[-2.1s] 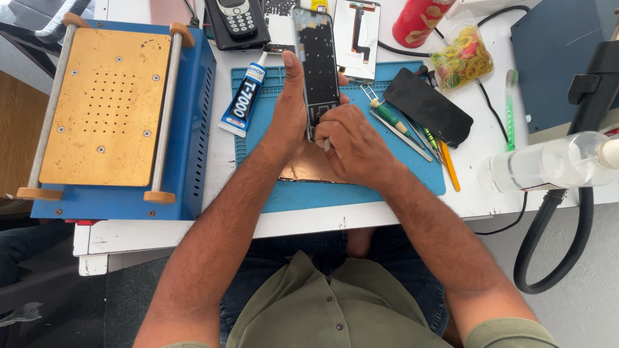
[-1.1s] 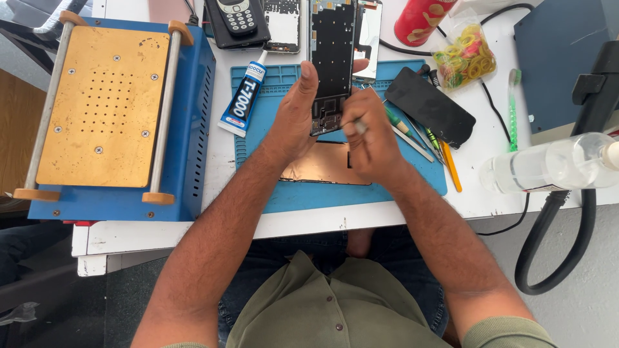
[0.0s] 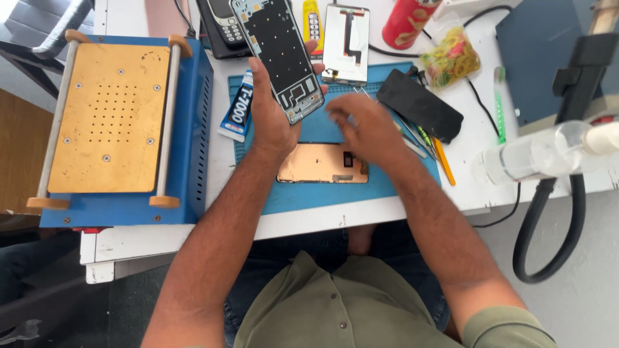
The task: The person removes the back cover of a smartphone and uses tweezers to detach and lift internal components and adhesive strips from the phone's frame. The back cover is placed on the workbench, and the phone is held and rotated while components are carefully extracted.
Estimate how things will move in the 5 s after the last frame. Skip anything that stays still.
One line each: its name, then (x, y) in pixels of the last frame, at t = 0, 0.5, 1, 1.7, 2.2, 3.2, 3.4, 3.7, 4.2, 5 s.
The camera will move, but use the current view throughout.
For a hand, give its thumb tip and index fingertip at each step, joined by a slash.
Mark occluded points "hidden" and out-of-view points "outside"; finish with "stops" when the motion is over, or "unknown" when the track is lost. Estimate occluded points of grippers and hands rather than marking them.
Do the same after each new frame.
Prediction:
opened smartphone frame: (279, 56) (296, 68) (290, 65) (327, 69) (332, 86) (328, 84) (326, 84) (327, 85) (331, 87) (332, 82)
metal tweezers: (404, 138) (404, 138) (384, 139) (425, 151) (447, 184) (350, 168) (350, 163) (353, 161) (349, 169) (352, 172)
small gray folded wipe: (350, 120) (349, 170) (348, 215) stops
left hand: (250, 58)/(295, 32) (266, 65)/(313, 45) (261, 64)/(308, 47) (272, 65)/(346, 68) (291, 72)/(349, 79) (293, 74)/(345, 83) (295, 74)/(342, 79) (297, 75)/(345, 83) (300, 81)/(342, 80) (299, 79)/(348, 82)
right hand: (331, 114)/(329, 108) (401, 146)/(405, 142) (385, 148)/(387, 134) (412, 144)/(417, 137) (445, 181)/(429, 161) (313, 162)/(320, 158) (314, 157)/(323, 155) (319, 159)/(327, 156) (311, 159)/(320, 157) (316, 166)/(323, 161)

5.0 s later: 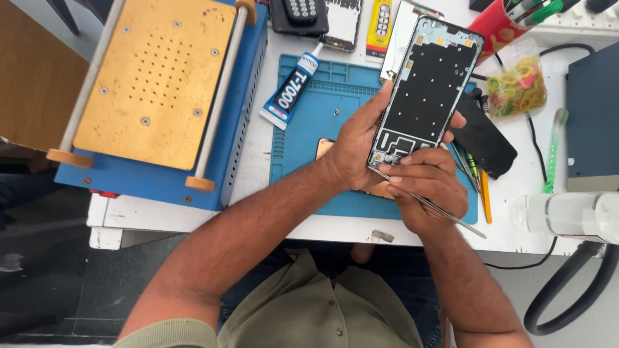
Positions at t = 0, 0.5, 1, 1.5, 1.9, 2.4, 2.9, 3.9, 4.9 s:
opened smartphone frame: (425, 95) (424, 94) (422, 101) (422, 115) (428, 124) (428, 124) (430, 124) (429, 124) (438, 125)
metal tweezers: (427, 202) (433, 192) (474, 146) (491, 131) (502, 132) (495, 127) (498, 131) (495, 134) (505, 137)
left hand: (385, 82)/(444, 99) (386, 80)/(440, 97) (390, 80)/(435, 107) (402, 94)/(431, 117) (409, 106)/(432, 111) (408, 105)/(437, 107) (412, 102)/(438, 110) (412, 103)/(435, 106) (428, 106)/(446, 93)
right hand: (381, 184)/(391, 180) (389, 178)/(398, 175) (438, 128)/(451, 120) (457, 95)/(470, 91) (463, 105)/(484, 96) (453, 103)/(480, 86) (461, 106)/(479, 90) (459, 111)/(484, 95) (472, 112)/(495, 103)

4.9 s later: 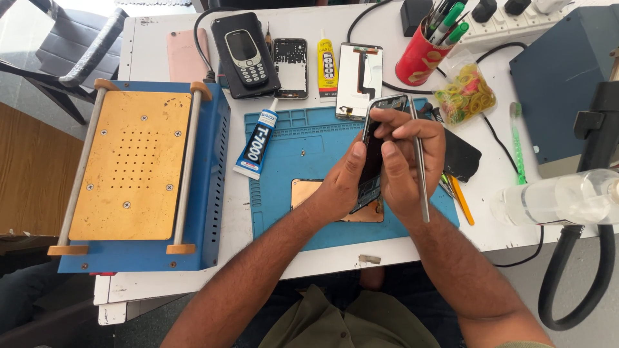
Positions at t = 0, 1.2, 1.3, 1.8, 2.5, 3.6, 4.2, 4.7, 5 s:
opened smartphone frame: (374, 155) (364, 139) (361, 139) (362, 140) (364, 143) (368, 148) (366, 151) stops
metal tweezers: (420, 159) (427, 173) (408, 165) (387, 166) (392, 168) (403, 170) (400, 171) (407, 170) (412, 166)
left hand: (356, 144)/(379, 124) (326, 122)/(374, 131) (328, 118)/(370, 127) (328, 123)/(360, 132) (329, 126)/(365, 135) (335, 132)/(365, 143) (334, 139)/(360, 145) (342, 141)/(366, 149) (339, 135)/(371, 150)
right hand: (388, 144)/(403, 133) (410, 140)/(393, 112) (390, 144)/(387, 123) (356, 144)/(362, 140) (360, 146)/(368, 144) (367, 147)/(377, 148) (364, 144)/(374, 146) (372, 140)/(383, 142) (375, 140)/(386, 142)

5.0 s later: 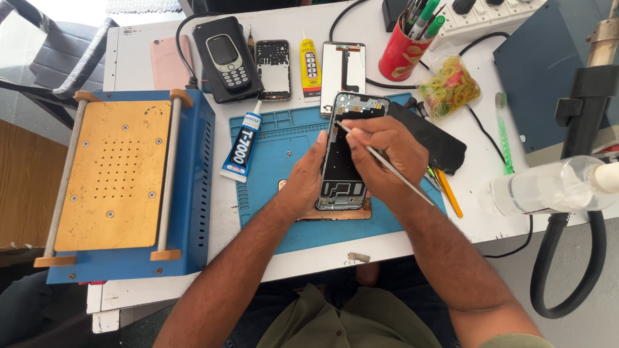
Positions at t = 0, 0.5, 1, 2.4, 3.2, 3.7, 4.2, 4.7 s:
opened smartphone frame: (350, 151) (352, 150) (354, 154) (357, 157) (358, 163) stops
metal tweezers: (385, 162) (382, 166) (382, 165) (394, 162) (405, 158) stops
left hand: (318, 135)/(352, 147) (318, 137)/(352, 149) (322, 141)/(348, 150) (326, 139)/(364, 160) (333, 144)/(372, 168) (331, 144)/(367, 167) (335, 144)/(373, 165) (333, 146)/(370, 173)
right hand: (348, 138)/(358, 140) (345, 140)/(352, 141) (346, 138)/(353, 137) (354, 136)/(365, 137) (368, 127)/(377, 129) (363, 136)/(371, 138) (371, 129)/(376, 131) (368, 130)/(376, 134)

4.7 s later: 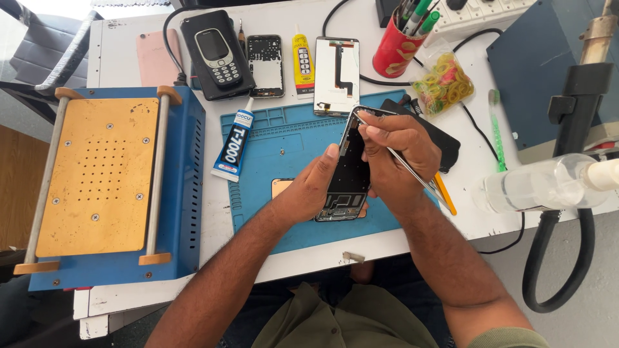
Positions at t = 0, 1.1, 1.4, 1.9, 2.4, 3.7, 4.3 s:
metal tweezers: (402, 160) (412, 165) (416, 162) (415, 164) (413, 167) (422, 161) (409, 162)
right hand: (363, 129)/(371, 133) (378, 122)/(387, 130) (377, 125)/(385, 130) (370, 131)/(381, 138) (356, 143)/(371, 145) (377, 129)/(389, 134) (358, 141)/(369, 142)

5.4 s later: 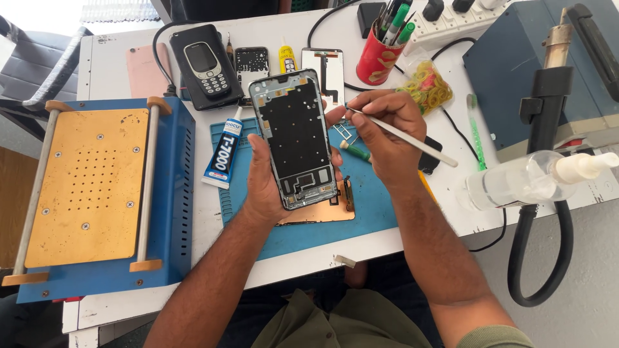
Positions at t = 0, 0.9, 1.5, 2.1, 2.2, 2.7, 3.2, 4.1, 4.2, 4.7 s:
opened smartphone frame: (295, 139) (290, 134) (309, 133) (331, 125) (331, 127) stops
metal tweezers: (400, 135) (400, 140) (360, 154) (352, 169) (351, 170) stops
left hand: (249, 134)/(316, 102) (239, 128)/(304, 97) (271, 121)/(318, 122) (290, 137)/(318, 141) (291, 138)/(320, 144) (293, 138)/(320, 144) (293, 140)/(319, 144) (294, 141)/(327, 144) (294, 140)/(324, 144) (294, 140)/(321, 145)
right hand: (357, 117)/(369, 109) (380, 112)/(355, 100) (327, 146)/(331, 135) (316, 155)/(319, 153) (315, 157)/(318, 156) (315, 159)/(317, 159) (312, 156)/(315, 154) (315, 151)/(317, 152) (313, 155)/(317, 155) (312, 161)/(314, 162)

